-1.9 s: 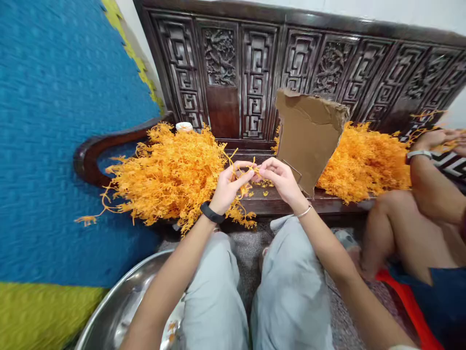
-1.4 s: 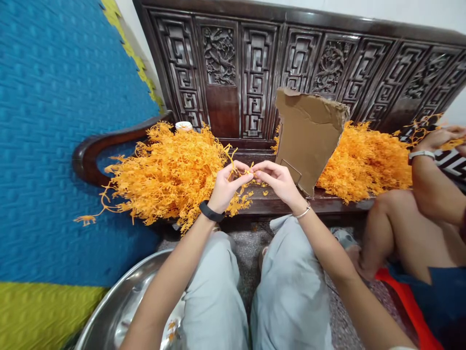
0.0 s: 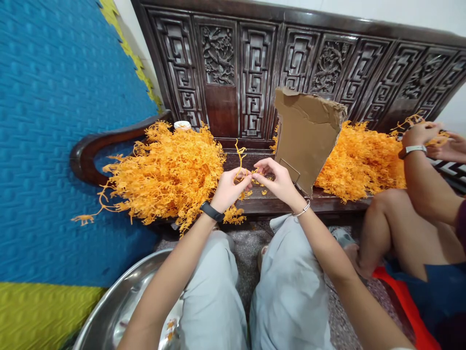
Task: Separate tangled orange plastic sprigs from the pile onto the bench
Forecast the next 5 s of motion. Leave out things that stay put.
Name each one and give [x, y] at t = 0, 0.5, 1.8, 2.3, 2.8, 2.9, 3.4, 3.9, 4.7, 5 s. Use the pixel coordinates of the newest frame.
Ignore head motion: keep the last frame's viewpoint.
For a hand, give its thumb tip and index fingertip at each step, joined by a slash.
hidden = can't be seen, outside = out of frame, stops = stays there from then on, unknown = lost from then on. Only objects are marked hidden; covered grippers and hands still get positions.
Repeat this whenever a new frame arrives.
branching orange plastic sprig: [237, 193] [239, 193] [238, 211] [235, 220] [237, 204] [239, 201] [234, 200] [232, 200] [242, 202] [240, 202]
small orange plastic piece: hidden hidden [259, 185] [277, 164] [268, 170] [267, 171] [264, 175] hidden hidden hidden
left hand: [256, 176]/[254, 179] [255, 179]/[254, 181] [252, 182]/[248, 189] [228, 168]/[222, 184] [246, 169]/[248, 172] [246, 167]/[251, 170] [244, 164]/[249, 164] [240, 164]/[245, 163] [249, 167]/[251, 162] [253, 173]/[253, 168]
right hand: [255, 176]/[255, 171] [256, 179]/[256, 181] [258, 181]/[260, 189] [275, 161]/[277, 171] [264, 166]/[266, 168] [264, 168]/[266, 171] [263, 173]/[265, 172] [263, 165]/[264, 165] [253, 182]/[254, 181] [259, 172]/[262, 171]

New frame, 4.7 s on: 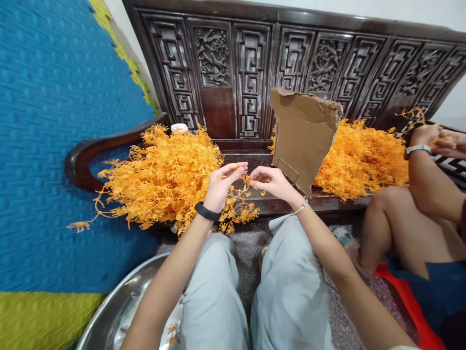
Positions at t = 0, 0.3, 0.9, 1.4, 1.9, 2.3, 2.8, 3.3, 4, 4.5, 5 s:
branching orange plastic sprig: [239, 204] [237, 204] [241, 214] [238, 212] [235, 209] [234, 209] [235, 215] [234, 215] [243, 224] [237, 226] [234, 210]
small orange plastic piece: hidden hidden hidden hidden hidden hidden hidden [249, 191] [256, 188] [254, 182] [264, 168]
left hand: [245, 169]/[247, 164] [249, 175]/[250, 169] [254, 180]/[251, 182] [254, 180]/[253, 181] [253, 182]/[250, 185] [251, 185]/[248, 188] [254, 196]/[248, 201] [252, 196]/[247, 201] [260, 193]/[255, 200] [251, 191]/[245, 199] [255, 188]/[251, 193]
right hand: [250, 184]/[251, 183] [255, 174]/[258, 172] [253, 175]/[256, 172] [253, 176]/[258, 171] [251, 183]/[251, 180] [252, 187]/[255, 184] [254, 200]/[258, 200] [251, 200]/[256, 206] [260, 193]/[261, 198] [258, 185]/[261, 191] [262, 170]/[263, 173]

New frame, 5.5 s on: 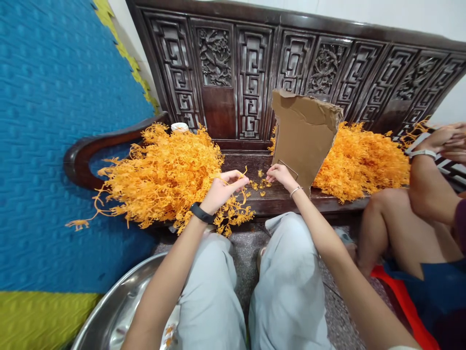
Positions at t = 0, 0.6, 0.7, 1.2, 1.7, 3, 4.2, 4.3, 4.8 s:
branching orange plastic sprig: [234, 206] [233, 205] [234, 204] [246, 204] [262, 200] [250, 197] [262, 175] [264, 165] [242, 175]
left hand: [251, 180]/[248, 186] [242, 171]/[246, 176] [237, 167]/[245, 170] [240, 168]/[251, 160] [262, 185]/[267, 179] [249, 173]/[246, 168] [240, 173]/[254, 172] [247, 174]/[260, 176] [248, 170]/[247, 155]
right hand: [267, 175]/[269, 173] [260, 171]/[262, 172] [259, 168]/[261, 170] [255, 185]/[257, 189] [272, 164]/[269, 161] [274, 157]/[268, 148] [268, 165]/[266, 160] [267, 168]/[264, 164] [246, 199]/[234, 188]

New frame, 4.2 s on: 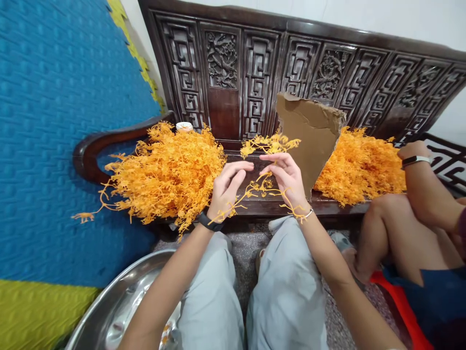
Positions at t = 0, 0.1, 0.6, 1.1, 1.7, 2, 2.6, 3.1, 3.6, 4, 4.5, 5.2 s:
branching orange plastic sprig: [265, 175] [267, 165] [245, 174] [242, 163] [259, 167] [254, 187] [245, 205] [245, 207] [244, 205] stops
left hand: [244, 172]/[258, 172] [250, 173]/[263, 176] [251, 170]/[251, 155] [249, 165]/[245, 155] [231, 155]/[243, 159] [236, 161]/[221, 151] [261, 198]/[257, 174] [258, 188]/[255, 186] [261, 193]/[254, 192] [257, 185]/[253, 180] [258, 184]/[257, 179] [257, 183]/[253, 180]
right hand: [271, 166]/[270, 161] [270, 169]/[267, 164] [249, 197]/[237, 187] [260, 172]/[256, 173] [279, 155]/[277, 165] [266, 165]/[270, 177] [248, 192]/[245, 188] [253, 182]/[256, 180] [254, 190]/[252, 182] [259, 182]/[265, 181] [259, 181]/[261, 177] [253, 182]/[255, 182]

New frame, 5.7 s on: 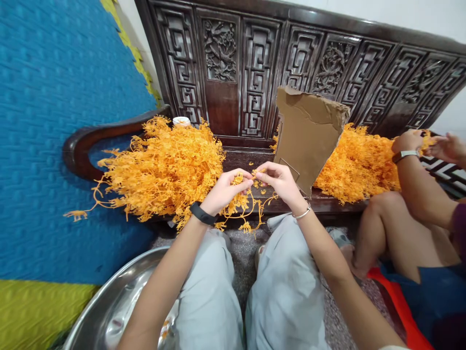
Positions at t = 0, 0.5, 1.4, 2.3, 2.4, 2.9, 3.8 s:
branching orange plastic sprig: [243, 202] [245, 200] [247, 204] [249, 213] [248, 208] [246, 224] [220, 244]
small orange plastic piece: hidden hidden hidden [259, 174] [257, 175] [258, 185] [276, 159]
left hand: [256, 182]/[254, 181] [253, 181]/[254, 182] [255, 180]/[255, 180] [254, 182]/[255, 183] [255, 182]/[257, 184] [255, 192]/[250, 200] [223, 193]/[217, 205]
right hand: [254, 175]/[256, 177] [258, 176]/[257, 179] [257, 177]/[258, 178] [257, 177]/[260, 180] [257, 176]/[261, 179] [258, 185]/[258, 186] [271, 163]/[276, 167]

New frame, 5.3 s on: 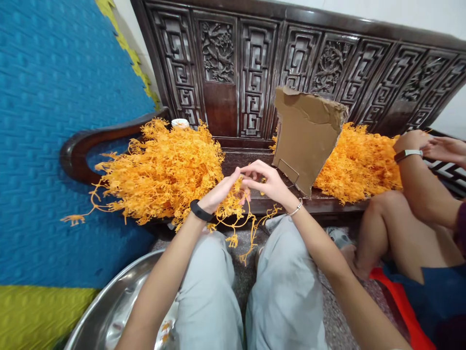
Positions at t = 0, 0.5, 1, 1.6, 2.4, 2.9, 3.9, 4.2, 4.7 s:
branching orange plastic sprig: [237, 214] [238, 208] [236, 209] [236, 209] [238, 219] [239, 220] [234, 228] [233, 227] [212, 251]
small orange plastic piece: hidden hidden hidden hidden [253, 176] [249, 179] [246, 181] [247, 183] [275, 147]
left hand: [243, 168]/[253, 189] [253, 185]/[251, 188] [252, 185]/[248, 193] [253, 182]/[251, 187] [254, 186]/[255, 195] [249, 187]/[247, 199] [241, 187]/[239, 200] [241, 190]/[239, 202] [231, 180]/[232, 194]
right hand: [244, 183]/[239, 175] [251, 177]/[254, 178] [253, 177]/[254, 171] [249, 182]/[246, 177] [253, 182]/[255, 183] [249, 181]/[252, 186] [245, 182]/[254, 184] [246, 186]/[253, 187] [280, 150]/[277, 154]

